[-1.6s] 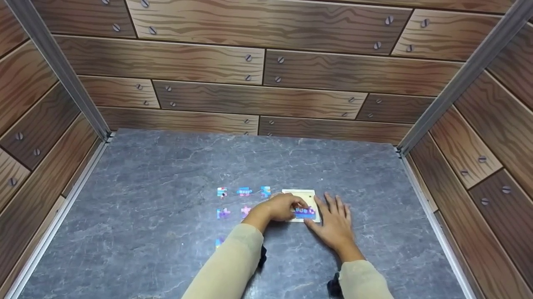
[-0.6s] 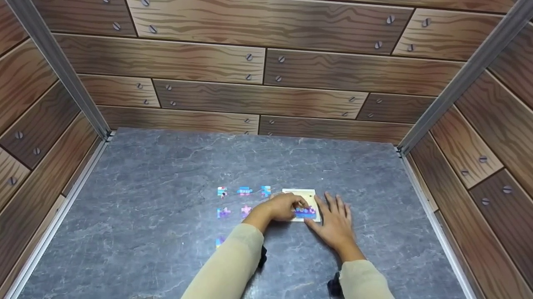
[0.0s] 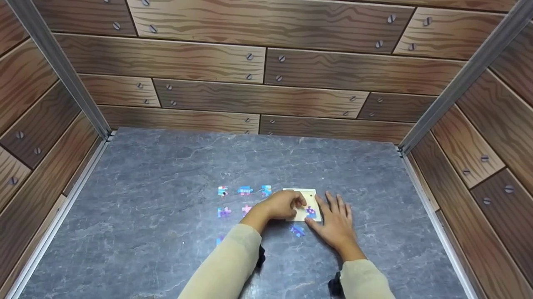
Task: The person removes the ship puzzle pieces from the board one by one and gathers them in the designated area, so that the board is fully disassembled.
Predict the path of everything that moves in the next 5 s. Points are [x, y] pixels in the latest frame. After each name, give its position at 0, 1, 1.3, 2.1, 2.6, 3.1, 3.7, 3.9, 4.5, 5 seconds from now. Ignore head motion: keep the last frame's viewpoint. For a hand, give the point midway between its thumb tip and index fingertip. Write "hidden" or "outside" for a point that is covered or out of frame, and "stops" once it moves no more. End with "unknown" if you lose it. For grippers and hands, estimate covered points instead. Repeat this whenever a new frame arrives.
blue-purple edge puzzle piece: [297, 230] [297, 232] [296, 234] [295, 234] [297, 234] [298, 233] [297, 232] [294, 230] [256, 239] [251, 243]
left hand: [304, 212] [302, 230] [304, 229] [302, 234] [301, 237] [304, 237] [303, 235] [300, 232] [266, 241] [260, 244]

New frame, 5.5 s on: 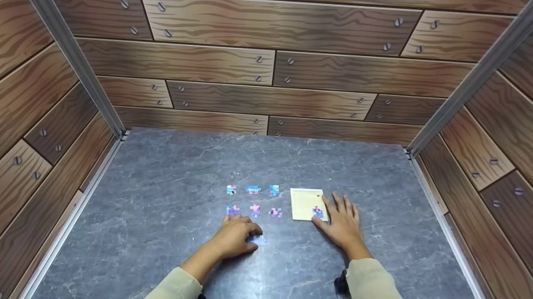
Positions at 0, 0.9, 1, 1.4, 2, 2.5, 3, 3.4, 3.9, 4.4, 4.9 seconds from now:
pink-blue corner puzzle piece: [317, 212] [317, 212] [317, 212] [317, 212] [317, 212] [318, 212] [316, 207] [317, 206] [313, 205] [313, 201] [294, 216]
left hand: [267, 242] [279, 220] [288, 214] [314, 201] [320, 209] [322, 211] [319, 206] [322, 209] [318, 207] [320, 204] [300, 217]

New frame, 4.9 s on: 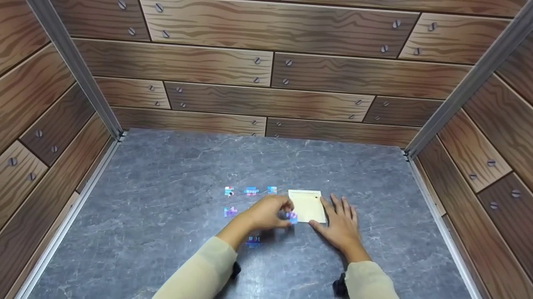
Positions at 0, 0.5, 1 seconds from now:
pink-blue corner puzzle piece: [291, 218] [273, 237] [271, 237]
left hand: [298, 219] [280, 238] [278, 239]

